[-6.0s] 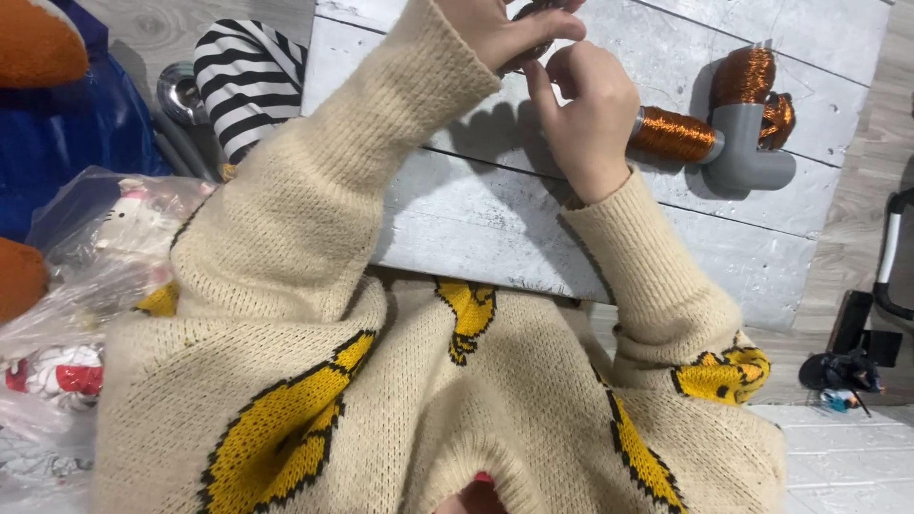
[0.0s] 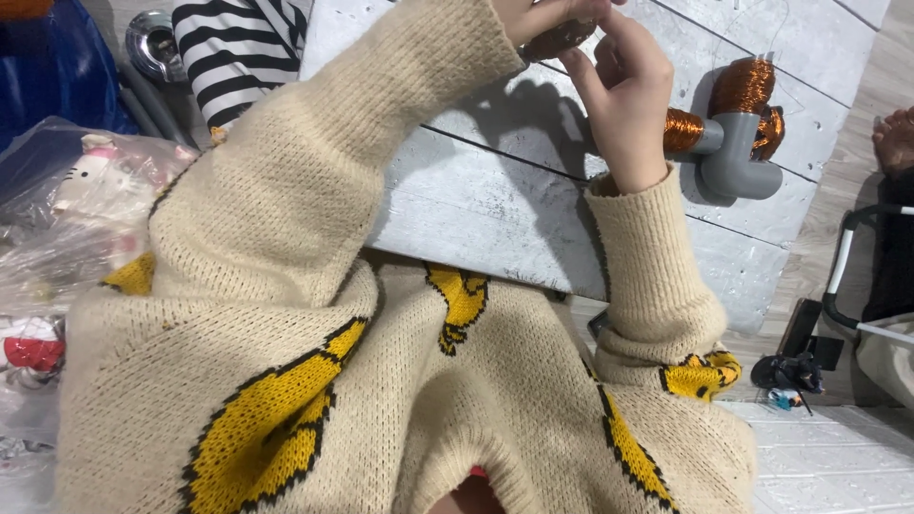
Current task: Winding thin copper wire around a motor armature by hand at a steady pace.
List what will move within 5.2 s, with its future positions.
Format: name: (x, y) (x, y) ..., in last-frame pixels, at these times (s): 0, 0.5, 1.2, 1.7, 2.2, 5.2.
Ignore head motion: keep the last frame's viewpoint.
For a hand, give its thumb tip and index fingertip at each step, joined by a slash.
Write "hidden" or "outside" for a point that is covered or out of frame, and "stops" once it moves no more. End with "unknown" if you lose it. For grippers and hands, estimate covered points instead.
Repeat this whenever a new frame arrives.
right hand: (569, 48)/(584, 15) (573, 62)/(576, 73) (573, 60)/(579, 68) (542, 69)/(559, 91) (552, 56)/(563, 86) (541, 85)/(534, 87)

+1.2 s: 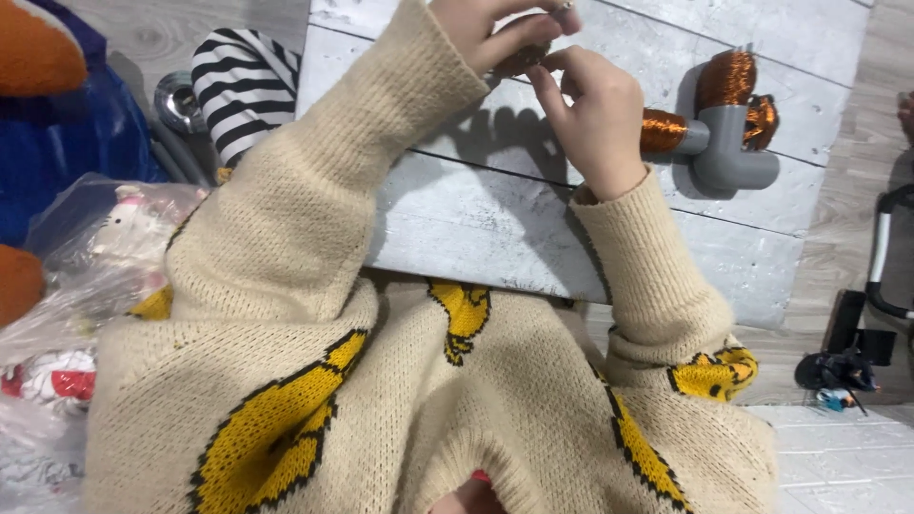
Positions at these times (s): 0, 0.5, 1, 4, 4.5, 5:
straight gray tube wound with copper wire: (663, 131) (663, 131) (663, 131) hidden hidden (587, 10)
left hand: (555, 16)/(569, 26) (565, 33)/(549, 10) (550, 8)/(560, 19) unknown
right hand: (539, 67)/(547, 74) (512, 79)/(532, 98) (520, 66)/(535, 93) (506, 94)/(501, 96) (490, 112)/(488, 99) (555, 118)/(565, 99)

